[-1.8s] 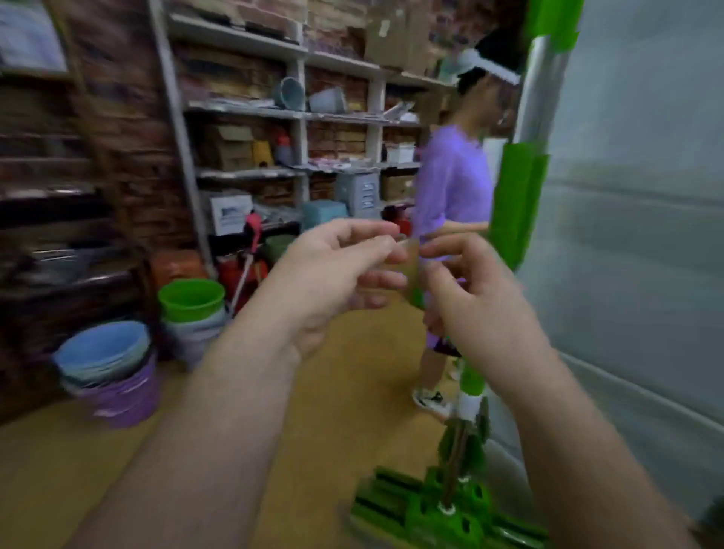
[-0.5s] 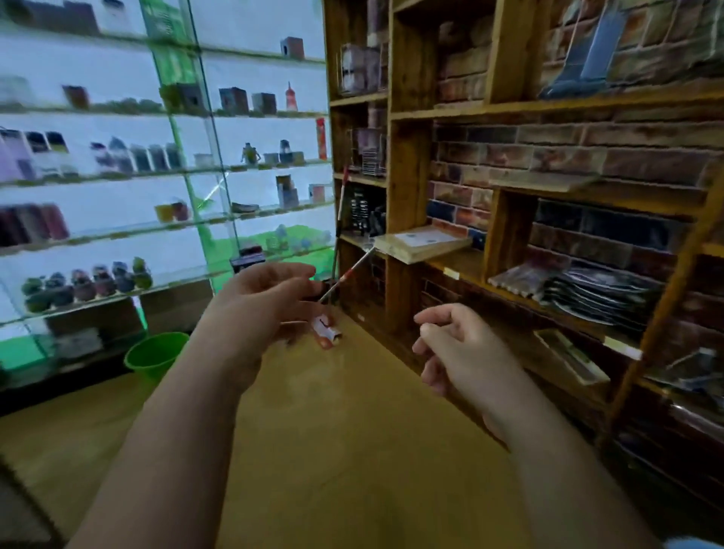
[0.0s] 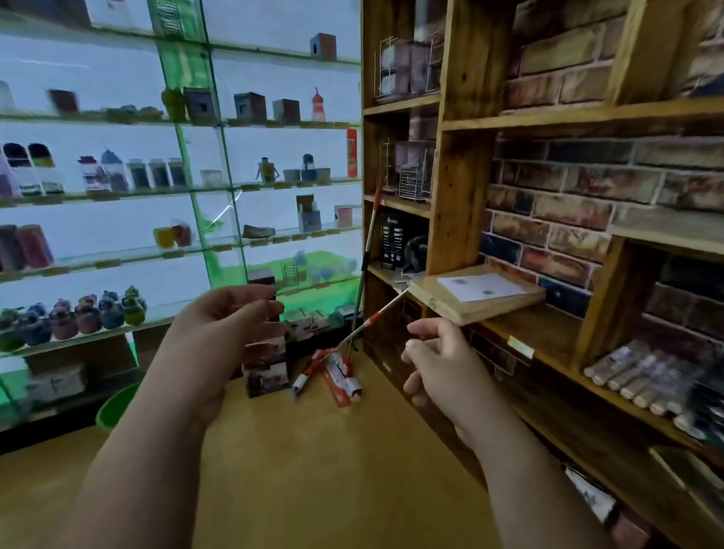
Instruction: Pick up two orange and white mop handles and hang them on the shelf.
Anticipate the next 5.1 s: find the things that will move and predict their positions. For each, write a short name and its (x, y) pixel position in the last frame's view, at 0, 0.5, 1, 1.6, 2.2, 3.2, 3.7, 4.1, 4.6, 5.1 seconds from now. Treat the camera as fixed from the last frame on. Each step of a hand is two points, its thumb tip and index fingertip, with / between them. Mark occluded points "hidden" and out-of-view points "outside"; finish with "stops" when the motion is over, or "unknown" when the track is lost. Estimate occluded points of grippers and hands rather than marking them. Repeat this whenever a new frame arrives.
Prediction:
steel mop with orange-red grip and white collar: (371, 319) (371, 319) (371, 319) (389, 315) (388, 314) (404, 241) (448, 263) (672, 349) hidden hidden
left hand: (266, 303)/(274, 296) (325, 228)/(329, 226) (336, 246)/(338, 245) (360, 248)/(362, 247) (363, 255)/(366, 255) (381, 224)/(378, 223) unknown
right hand: (407, 337)/(404, 322) (388, 252)/(386, 247) (371, 270)/(367, 271) (390, 278)/(393, 286) (393, 275)/(398, 284) (379, 199)/(381, 205) (414, 202)/(429, 219) (548, 247)/(558, 272) unknown

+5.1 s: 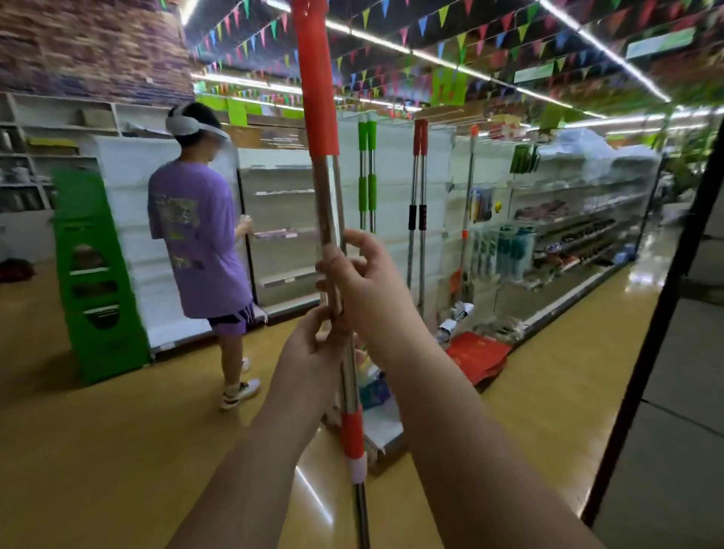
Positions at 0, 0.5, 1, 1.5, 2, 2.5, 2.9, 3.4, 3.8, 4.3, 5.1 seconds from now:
steel mop with orange-red grip and white collar: (342, 328) (398, 239) (455, 225) (478, 215) (500, 211) (500, 218) (495, 214) (491, 218) (494, 221) (497, 223) (502, 221)
left hand: (348, 329)/(352, 322) (401, 250)/(403, 244) (460, 228)/(462, 222) (480, 213)/(479, 211) (501, 201)/(500, 204) (495, 202)/(493, 205) (490, 195)/(491, 198) (484, 194)/(485, 197) (484, 197)/(479, 200) (487, 199)/(483, 202) (492, 198)/(490, 201)
right hand: (319, 249)/(331, 230) (402, 212)/(393, 214) (462, 192)/(465, 187) (479, 190)/(481, 181) (501, 188)/(502, 181) (496, 189)/(496, 183) (491, 181)/(493, 176) (488, 181)/(487, 176) (491, 183)/(490, 179) (496, 185)/(490, 179) (499, 185)/(494, 180)

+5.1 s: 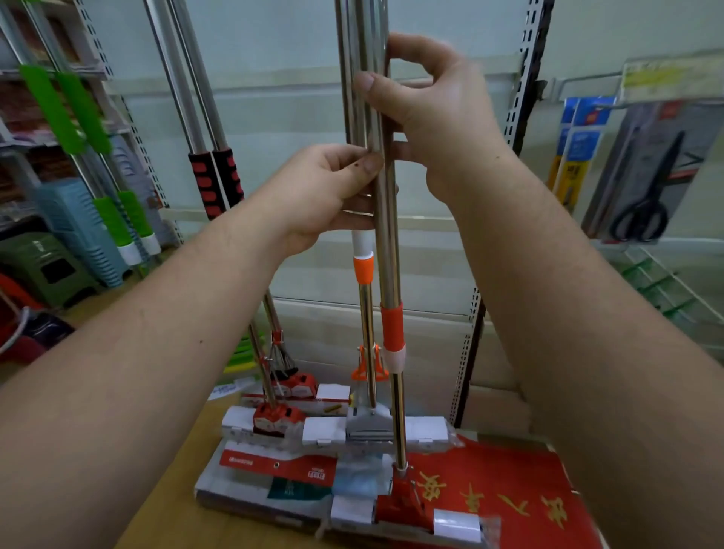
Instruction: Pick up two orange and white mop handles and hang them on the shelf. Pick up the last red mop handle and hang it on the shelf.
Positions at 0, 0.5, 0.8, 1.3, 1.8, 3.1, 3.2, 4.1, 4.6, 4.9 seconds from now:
steel mop with orange-red grip and white collar: (389, 283) (410, 212) (399, 198) (404, 197) (455, 132) (468, 97) (463, 94) (472, 116) (447, 103) hidden
left hand: (375, 159)/(389, 172) (403, 148)/(416, 157) (394, 132)/(410, 144) (397, 123)/(415, 137) (454, 62)/(474, 82) (472, 22)/(492, 37) (468, 18)/(490, 31) (486, 35)/(478, 53) (301, 148)/(313, 152) (32, 203)/(46, 201)
right hand: (363, 87)/(375, 54) (383, 69)/(400, 23) (372, 58)/(394, 16) (380, 45)/(404, 14) outside outside outside outside (302, 111)/(300, 85) (52, 155)/(39, 137)

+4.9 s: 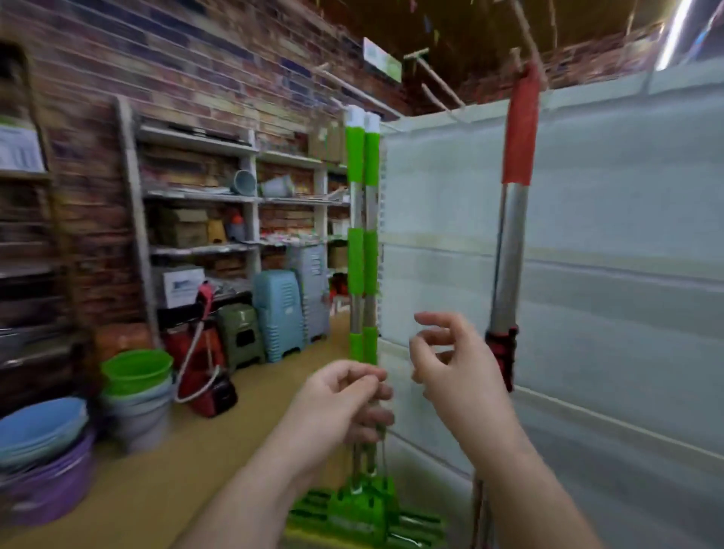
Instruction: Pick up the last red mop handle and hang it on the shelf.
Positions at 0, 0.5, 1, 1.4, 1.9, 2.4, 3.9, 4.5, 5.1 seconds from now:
left hand: (371, 379)/(383, 379) (68, 353)/(81, 350) outside outside outside unknown
right hand: (410, 339)/(411, 324) (116, 323)/(108, 316) outside outside outside unknown

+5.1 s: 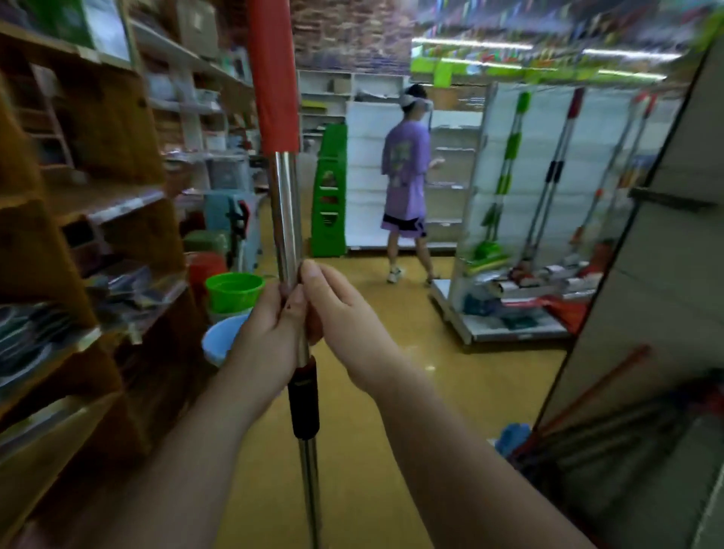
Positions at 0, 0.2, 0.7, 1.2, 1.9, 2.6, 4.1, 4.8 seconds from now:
steel mop with red top and black grip: (299, 340) (365, 293) (458, 239) (506, 202) (549, 186) (567, 168) (550, 160) (548, 164)
left hand: (302, 283)/(320, 280) (374, 217)/(384, 212) (473, 183)/(477, 181) (510, 154)/(510, 153) (556, 138)/(560, 139) (579, 126)/(580, 123) (578, 118)/(572, 114) (571, 127)/(567, 127)
right hand: (303, 270)/(285, 286) (378, 221)/(362, 224) (476, 187)/(452, 197) (512, 161)/(493, 175) (556, 158)/(540, 166) (572, 141)/(564, 148) (571, 131)/(565, 134) (566, 141)/(568, 136)

